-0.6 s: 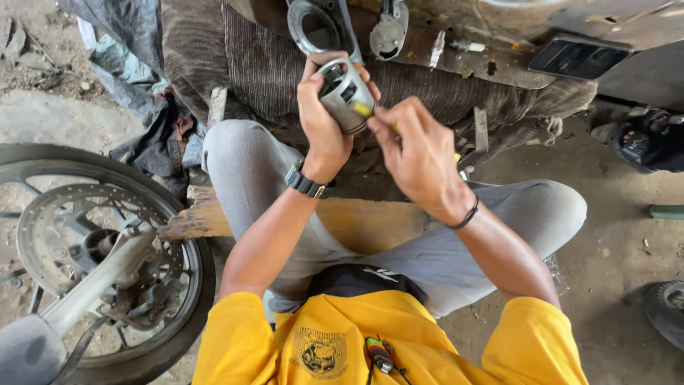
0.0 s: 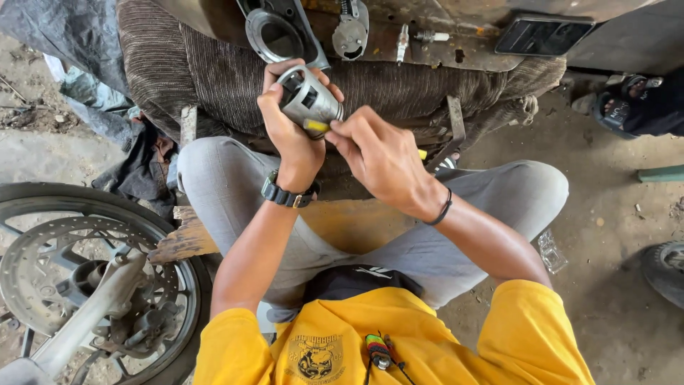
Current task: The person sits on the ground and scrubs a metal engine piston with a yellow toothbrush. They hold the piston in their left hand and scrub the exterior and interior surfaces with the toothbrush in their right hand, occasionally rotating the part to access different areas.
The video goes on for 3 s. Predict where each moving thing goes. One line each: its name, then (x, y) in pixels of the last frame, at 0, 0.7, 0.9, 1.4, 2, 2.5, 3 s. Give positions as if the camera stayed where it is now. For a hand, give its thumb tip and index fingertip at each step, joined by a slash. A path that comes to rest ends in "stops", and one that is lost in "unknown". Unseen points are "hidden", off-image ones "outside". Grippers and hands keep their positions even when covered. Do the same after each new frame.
metal engine piston: (310, 101) (314, 94) (315, 98) (322, 99) (335, 103) stops
yellow toothbrush: (366, 140) (363, 132) (370, 129) (395, 107) (510, 79) (580, 96) (589, 80)
left hand: (280, 90)/(299, 67) (283, 80)/(300, 65) (286, 81)/(300, 66) (289, 80)/(308, 63) (306, 79)/(324, 65) stops
right hand: (333, 135)/(342, 130) (332, 128)/(339, 121) (337, 123)/(350, 121) (364, 96)/(372, 92) (499, 75)/(509, 51) (625, 49)/(606, 47) (598, 41)/(587, 42)

